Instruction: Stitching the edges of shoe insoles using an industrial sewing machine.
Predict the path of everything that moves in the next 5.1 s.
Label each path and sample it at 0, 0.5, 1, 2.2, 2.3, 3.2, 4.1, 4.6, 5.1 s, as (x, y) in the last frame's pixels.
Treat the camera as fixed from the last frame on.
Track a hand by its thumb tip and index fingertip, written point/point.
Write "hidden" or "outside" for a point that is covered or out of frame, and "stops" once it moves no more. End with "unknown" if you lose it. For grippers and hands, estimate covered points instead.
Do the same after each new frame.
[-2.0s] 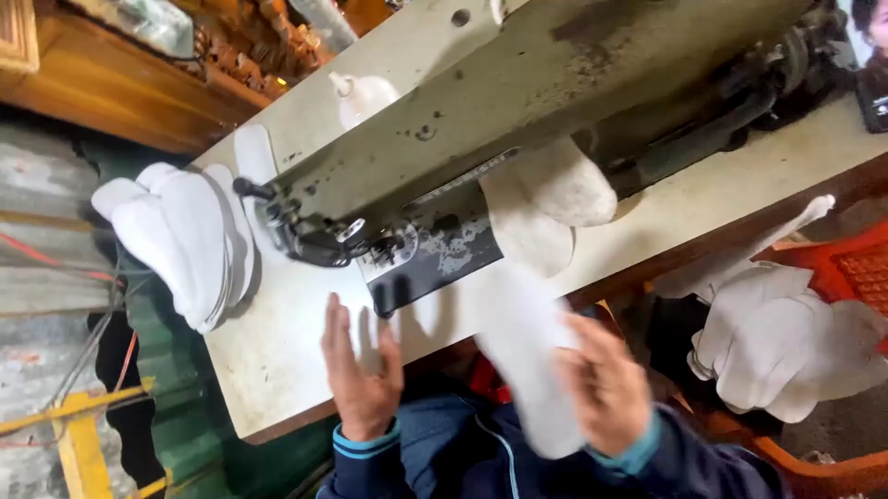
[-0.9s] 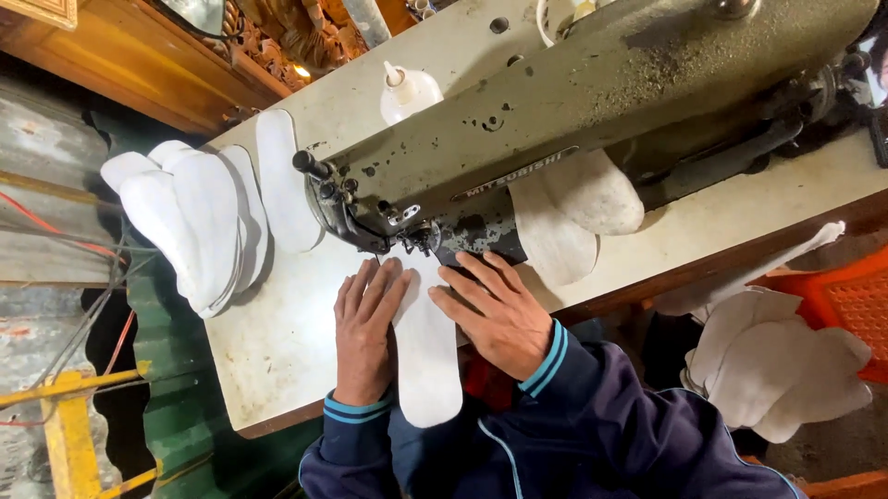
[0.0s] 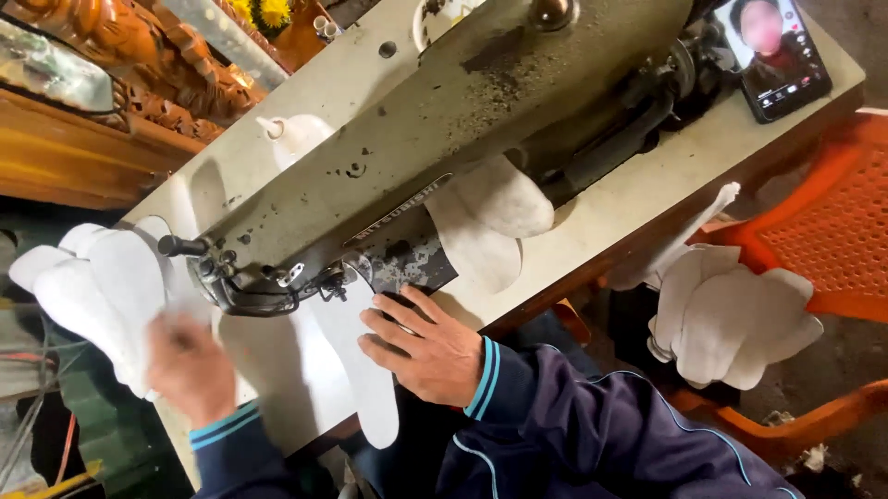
white fabric insole: (358, 353) (357, 350) (353, 337) (353, 314) (347, 312) (343, 314) (347, 311) (345, 307) (343, 301)
white fabric insole: (183, 284) (29, 326) (75, 327) stops
left hand: (175, 318)/(178, 310) (73, 369)/(73, 353) (351, 358)/(334, 321) (346, 353)/(332, 316) (346, 353)/(332, 316) (346, 357)/(334, 319) (348, 341)/(329, 304) (347, 330)/(326, 295) (344, 329)/(325, 292)
right hand: (385, 353)/(366, 342) (389, 367)/(365, 342) (393, 361)/(358, 335) (383, 353)/(366, 326) (380, 353)/(365, 325) (382, 353)/(362, 320) (384, 350)/(361, 319) (372, 338)/(357, 310) (373, 337)/(362, 313)

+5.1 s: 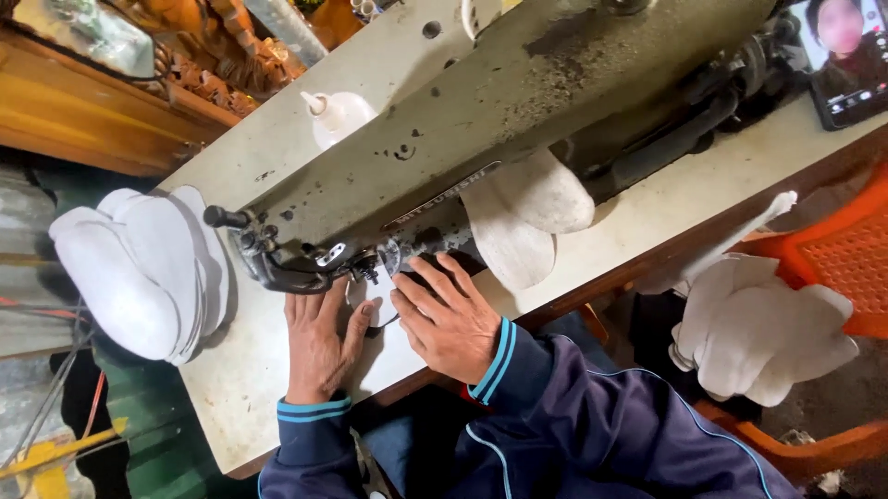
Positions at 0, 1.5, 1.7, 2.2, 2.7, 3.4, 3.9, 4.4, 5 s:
white fabric insole: (370, 281) (333, 228) (330, 230) (300, 256) (302, 297) (326, 317) (360, 329) (380, 327) (383, 326)
left hand: (369, 310)/(352, 271) (351, 285)/(348, 271) (353, 285)/(351, 276) (354, 288)/(348, 278) (356, 306)/(346, 282) (368, 327)/(351, 300) (403, 368)/(375, 330) (429, 398)/(406, 357) (431, 398)/(403, 354)
right hand: (400, 319)/(390, 295) (386, 328)/(384, 282) (386, 331)/(382, 282) (385, 331)/(380, 283) (385, 331)/(383, 284) (386, 332)/(384, 282) (392, 321)/(384, 287) (405, 311)/(386, 285) (414, 308)/(389, 286)

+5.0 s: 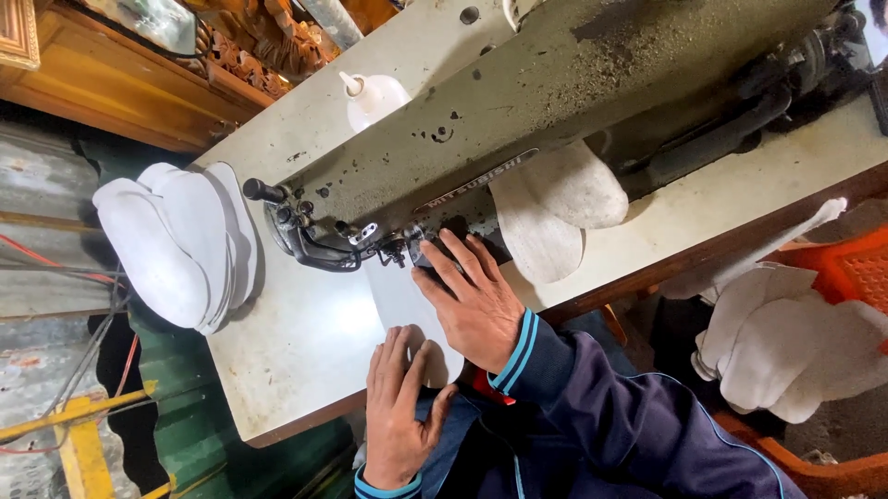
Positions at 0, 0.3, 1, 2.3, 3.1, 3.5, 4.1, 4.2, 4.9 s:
white fabric insole: (409, 312) (410, 308) (410, 294) (406, 278) (400, 275) (398, 274) (394, 273) stops
left hand: (453, 387)/(427, 342) (453, 380)/(422, 332) (450, 367)/(413, 308) (403, 317)/(387, 275) (391, 296)/(376, 258) (390, 290)/(374, 250) (398, 298)/(375, 257) (397, 298)/(374, 258) (391, 298)/(373, 261)

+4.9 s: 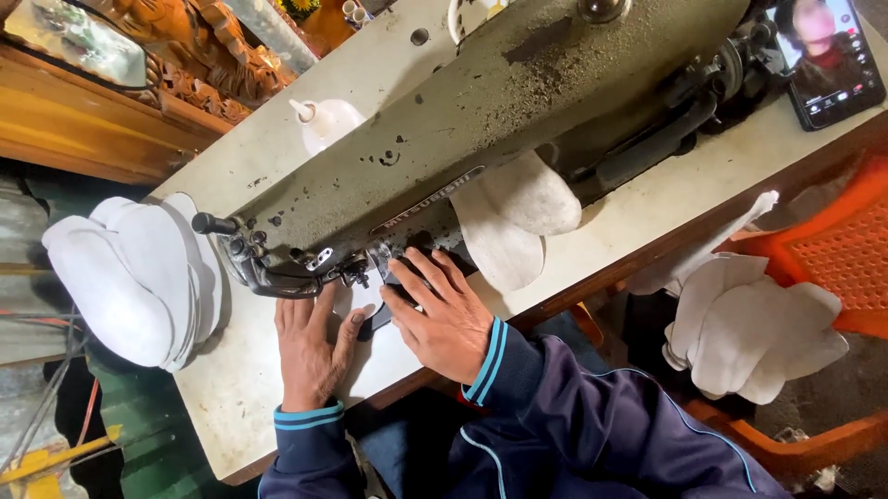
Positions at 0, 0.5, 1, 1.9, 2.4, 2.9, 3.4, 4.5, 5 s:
white fabric insole: (357, 284) (348, 289) (344, 286) (335, 283) (294, 290) (300, 313) (329, 331) (352, 340) (356, 337)
left hand: (358, 316)/(337, 280) (352, 309)/(338, 274) (354, 311)/(334, 272) (358, 314)/(339, 284) (367, 324)/(341, 289) (371, 332)/(343, 303) (379, 345)/(352, 319) (384, 404)/(355, 375) (383, 406)/(365, 386)
right hand: (397, 319)/(381, 293) (392, 318)/(380, 289) (388, 319)/(377, 287) (378, 332)/(376, 284) (379, 331)/(376, 287) (381, 326)/(376, 285) stops

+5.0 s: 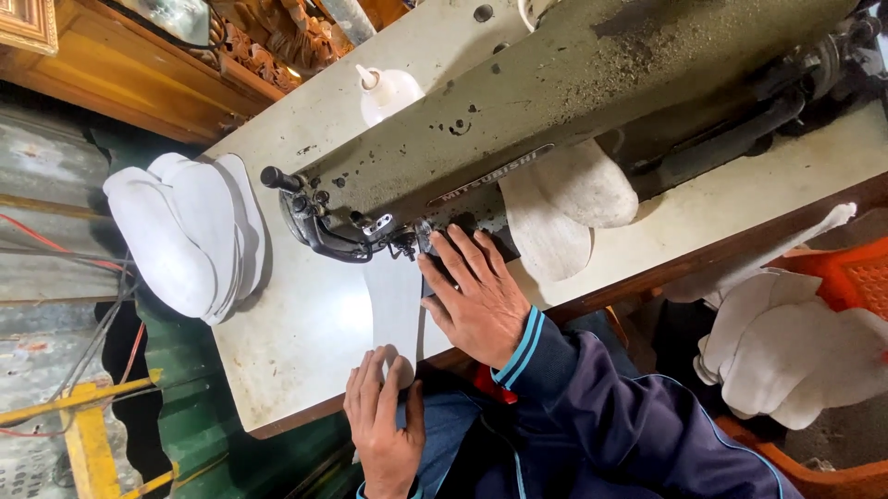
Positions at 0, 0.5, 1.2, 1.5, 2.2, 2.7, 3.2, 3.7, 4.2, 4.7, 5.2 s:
white fabric insole: (395, 313) (398, 307) (404, 296) (405, 290) (412, 278) (413, 274) (412, 268) (409, 271) (406, 269) (400, 263) (375, 215)
left hand: (415, 384)/(399, 362) (419, 379)/(404, 357) (434, 377)/(417, 352) (413, 357)/(405, 333) (424, 330)/(401, 294) (420, 318)/(395, 279) (406, 305)/(395, 274) (405, 298)/(390, 267) (396, 284)/(382, 260) (398, 283)/(384, 254) (391, 273)/(384, 252)
right hand: (425, 301)/(421, 259) (428, 297)/(419, 259) (432, 295)/(422, 260) (433, 295)/(424, 260) (442, 287)/(428, 260) (446, 288)/(429, 261) (450, 288)/(431, 262) (451, 298)/(428, 268) stops

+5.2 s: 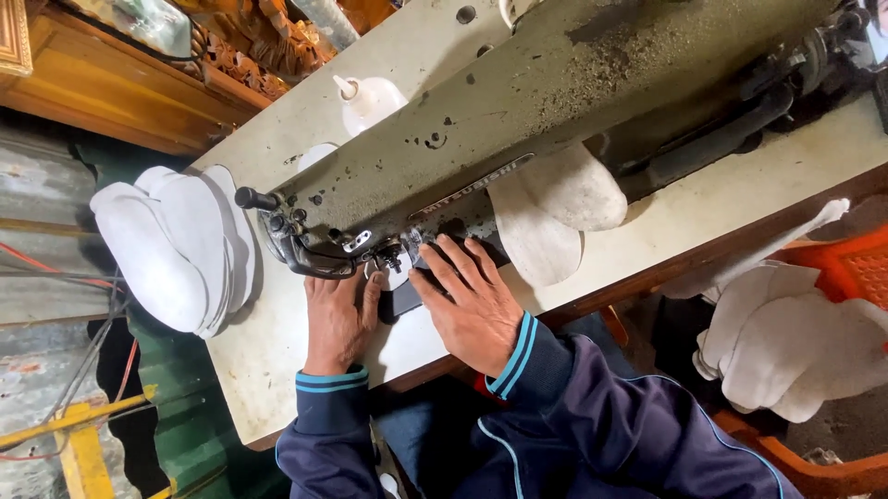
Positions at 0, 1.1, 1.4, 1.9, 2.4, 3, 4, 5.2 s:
white fabric insole: (359, 222) (330, 282) (357, 300) (392, 312) (404, 313) (404, 301) (405, 294) (382, 289)
left hand: (379, 279)/(371, 258) (384, 307)/(367, 277) (399, 325)/(371, 295) (437, 355)/(405, 315) (460, 394)/(426, 345) (440, 388)/(413, 346) (437, 359)/(408, 320) (394, 321)/(369, 286)
right hand: (431, 305)/(412, 275) (424, 305)/(413, 276) (425, 298)/(413, 274) (430, 301)/(415, 274) (434, 297)/(414, 276) (478, 383)/(466, 339) (534, 221)/(531, 219) (413, 312)/(407, 283)

